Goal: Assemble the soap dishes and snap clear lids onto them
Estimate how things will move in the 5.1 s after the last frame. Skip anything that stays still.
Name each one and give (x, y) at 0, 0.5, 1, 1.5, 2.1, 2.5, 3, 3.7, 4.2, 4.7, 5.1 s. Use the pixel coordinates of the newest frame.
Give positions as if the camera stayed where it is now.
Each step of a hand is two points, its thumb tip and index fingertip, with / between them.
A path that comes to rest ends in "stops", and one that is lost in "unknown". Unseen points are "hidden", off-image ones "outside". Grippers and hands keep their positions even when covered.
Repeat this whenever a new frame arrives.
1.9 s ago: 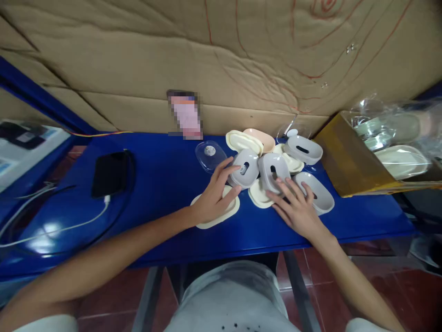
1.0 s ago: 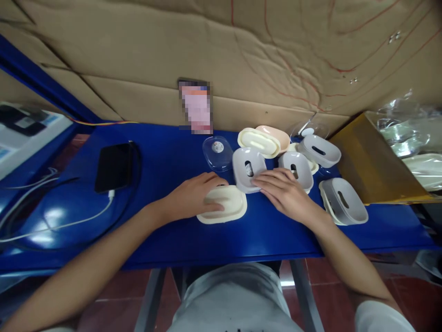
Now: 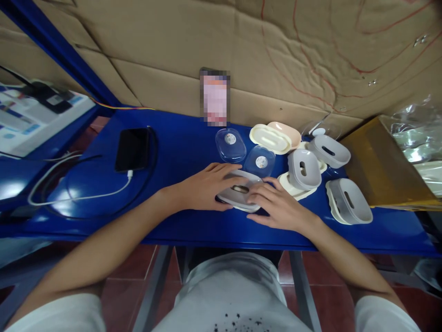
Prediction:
gray slotted soap tray: (240, 189) (238, 190) (226, 188) (217, 176) (243, 188) (240, 187) (240, 188) (252, 175) (238, 167) (219, 162) (200, 149)
cream soap dish base: (241, 197) (239, 192) (225, 188) (217, 176) hidden hidden hidden hidden hidden hidden hidden
cream soap dish base: (270, 138) (270, 138) (270, 138) (270, 138) (270, 138) (270, 138) (270, 138) (270, 138) (270, 138) (256, 148) (253, 161)
clear lid with sticker: (260, 161) (260, 161) (262, 168) (260, 181) (246, 185) (243, 186) (243, 186) (253, 173) (239, 165) (219, 160) (200, 148)
clear lid with sticker: (231, 144) (231, 144) (231, 144) (231, 144) (231, 144) (231, 144) (231, 144) (211, 166) (191, 156) (238, 188) (217, 160)
left hand: (230, 205)/(248, 184) (231, 208)/(249, 179) (218, 205)/(236, 173) (213, 194)/(226, 161) (240, 210)/(246, 157) (232, 208)/(244, 159) (226, 173)/(237, 162) (204, 178)/(214, 157) (203, 168)/(201, 145) (238, 206)/(251, 187) (229, 175)/(232, 152)
right hand: (249, 212)/(246, 204) (245, 211)/(239, 196) (256, 186)/(253, 174) (257, 194)/(256, 180) (246, 206)/(240, 183) (244, 207)/(236, 186) (245, 207)/(235, 186) (252, 191)/(254, 176) (258, 182)/(256, 158) (251, 186)/(249, 164) (259, 184)/(251, 171)

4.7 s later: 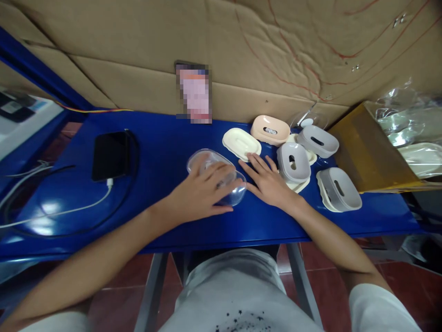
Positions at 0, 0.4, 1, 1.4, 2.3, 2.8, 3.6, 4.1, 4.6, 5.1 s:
gray slotted soap tray: (204, 162) (182, 151) (160, 140) stops
gray slotted soap tray: (294, 162) (294, 162) (294, 162) (294, 162) (294, 162) (294, 162) (294, 162) (294, 162) (295, 163) (280, 150)
peach slotted soap tray: (270, 130) (270, 130) (270, 130) (262, 143) (233, 183) (235, 182) (232, 175) (231, 175) (208, 154) (208, 153)
cream soap dish base: (242, 145) (241, 158) (239, 184) (235, 184) hidden hidden hidden hidden hidden hidden
cream soap dish base: (298, 184) (298, 184) (298, 184) (298, 184) (298, 184) (298, 184) (298, 184) (298, 184) (298, 184) (287, 186)
clear lid with sticker: (204, 160) (182, 149) (160, 137) stops
clear lid with sticker: (228, 187) (204, 160) (221, 175) (208, 168) (195, 171) (233, 180) (231, 173) (229, 174) (207, 151) (206, 150)
left hand: (229, 205)/(241, 185) (218, 174)/(218, 150) (239, 191)/(231, 165) (224, 175)/(217, 158) (202, 183)/(209, 163) (233, 195)/(242, 175) (232, 191)/(245, 171) (232, 191)/(239, 169) (221, 178)/(234, 167) (277, 211)/(277, 196)
right hand: (242, 183)/(237, 161) (249, 180)/(241, 168) (268, 159)/(258, 145) (261, 156)/(256, 150) (243, 199)/(225, 195) (256, 177)/(246, 155) (250, 184)/(239, 162) (247, 184)/(237, 162) (277, 165)/(286, 153) (283, 162)/(268, 155)

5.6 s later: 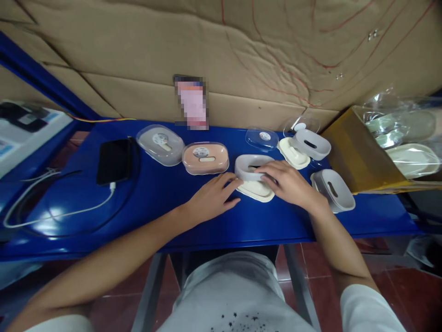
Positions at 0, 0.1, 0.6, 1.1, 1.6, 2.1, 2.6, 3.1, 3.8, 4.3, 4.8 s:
gray slotted soap tray: (253, 168) (252, 176) (249, 179) (241, 184) (236, 180) (236, 179) (252, 163) (240, 153) stops
gray slotted soap tray: (311, 145) (311, 145) (311, 145) (311, 145) (311, 145) (311, 145) (311, 145) (311, 145) (276, 167) (257, 185) (240, 178)
cream soap dish base: (255, 189) (256, 194) (248, 189) (240, 184) hidden hidden hidden hidden hidden hidden hidden
cream soap dish base: (294, 153) (294, 153) (294, 153) (294, 153) (294, 153) (294, 153) (294, 153) (279, 168) (269, 184) (250, 200) hidden
clear lid with sticker: (262, 139) (262, 139) (262, 139) (260, 153) (238, 176) (238, 175) (253, 161) (241, 150) stops
left hand: (238, 195)/(243, 184) (239, 195)/(246, 181) (239, 197)/(247, 180) (233, 197)/(239, 176) (236, 194)/(232, 155) (236, 193)/(235, 161) (237, 193)/(239, 184) (237, 199)/(243, 193) (236, 202)/(244, 195) (242, 210)/(256, 187) (235, 198)/(240, 179)
right hand: (263, 177)/(253, 173) (258, 191)/(249, 187) (246, 198)/(236, 196) (259, 164)/(261, 146) (250, 188)/(241, 170) (245, 190)/(236, 174) (257, 170)/(255, 154) (280, 169)/(275, 163) (265, 171)/(274, 158) (266, 202)/(246, 193) (247, 196)/(230, 194)

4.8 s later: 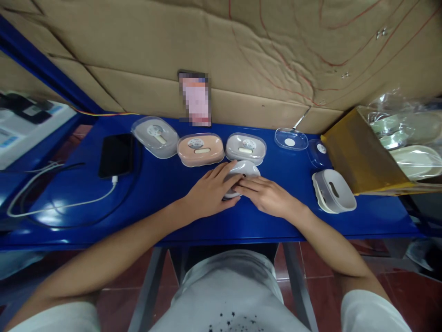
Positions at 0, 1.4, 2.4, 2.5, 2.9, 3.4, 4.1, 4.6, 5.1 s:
gray slotted soap tray: (242, 175) (239, 175) (241, 183) (242, 183) (242, 184) (273, 173) (284, 141) stops
gray slotted soap tray: (335, 190) (335, 190) (335, 190) (335, 190) (335, 190) (335, 190) (306, 187) (260, 171) (265, 168)
cream soap dish base: (321, 199) (321, 199) (321, 199) (321, 199) (321, 199) (321, 199) (276, 195) (252, 193) (241, 185)
clear lid with sticker: (291, 139) (287, 157) (242, 180) (243, 180) (243, 181) (274, 170) (286, 138) stops
left hand: (236, 195)/(241, 176) (231, 191)/(238, 169) (237, 202)/(241, 160) (237, 202)/(241, 161) (237, 202)/(244, 164) (237, 197)/(244, 166) (236, 200)/(249, 182) (238, 205)/(250, 174) (234, 201)/(240, 177)
right hand: (248, 193)/(231, 190) (283, 172)/(283, 151) (250, 197)/(238, 181) (252, 198)/(238, 181) (251, 199)/(238, 181) (280, 184)/(274, 172) (288, 190)/(280, 177) (262, 187)/(257, 176) (266, 181)/(260, 168)

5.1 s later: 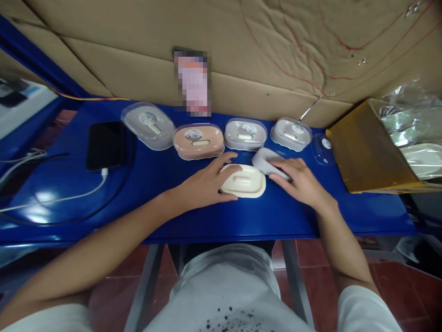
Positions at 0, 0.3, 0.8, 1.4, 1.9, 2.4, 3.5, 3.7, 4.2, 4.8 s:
gray slotted soap tray: (291, 135) (291, 135) (290, 139) (266, 131) stops
gray slotted soap tray: (271, 164) (244, 179) (246, 186) stops
clear lid with sticker: (292, 132) (292, 132) (292, 136) (268, 128) stops
clear lid with sticker: (323, 148) (323, 148) (322, 151) (322, 153) (308, 168) (294, 173) (244, 185) stops
left hand: (235, 197)/(242, 172) (239, 199)/(250, 169) (236, 203)/(244, 185) (236, 200)/(243, 183) (233, 206)/(247, 176) (234, 206)/(247, 177) (237, 208)/(249, 165) (236, 208)/(246, 167) (238, 207)/(246, 164) (235, 210)/(248, 166)
right hand: (270, 178)/(264, 163) (244, 202)/(234, 188) (286, 153)/(297, 131) (312, 145)/(314, 134) (306, 187)/(306, 179) (297, 187)/(302, 167) (251, 208)/(241, 183) (249, 206)/(240, 183) stops

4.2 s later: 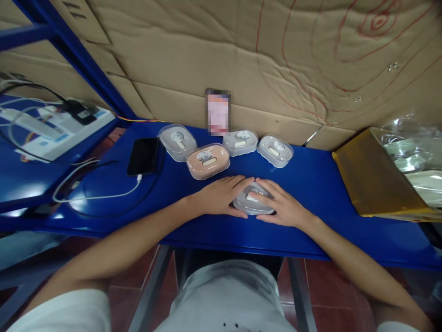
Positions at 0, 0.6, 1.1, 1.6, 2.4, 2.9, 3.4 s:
gray slotted soap tray: (240, 143) (240, 143) (240, 143) (240, 143) (240, 143) (240, 143) (267, 152)
gray slotted soap tray: (275, 151) (275, 151) (275, 151) (275, 151) (283, 156) (283, 169) (283, 169)
clear lid with sticker: (241, 140) (241, 140) (241, 140) (241, 140) (241, 140) (241, 140) (266, 148)
clear lid with sticker: (276, 148) (276, 148) (276, 148) (276, 148) (285, 153) (304, 166) (308, 158)
left hand: (246, 219)/(256, 179) (243, 221)/(258, 181) (234, 161)/(236, 146) (229, 130)/(217, 111) (241, 173)/(243, 154) (240, 176)/(243, 161) (254, 165)/(254, 141)
right hand: (257, 216)/(250, 193) (255, 217)/(250, 194) (255, 216)/(248, 191) (254, 216)/(247, 191) (278, 175)/(285, 153) (299, 164)/(299, 156) (273, 181)/(272, 167)

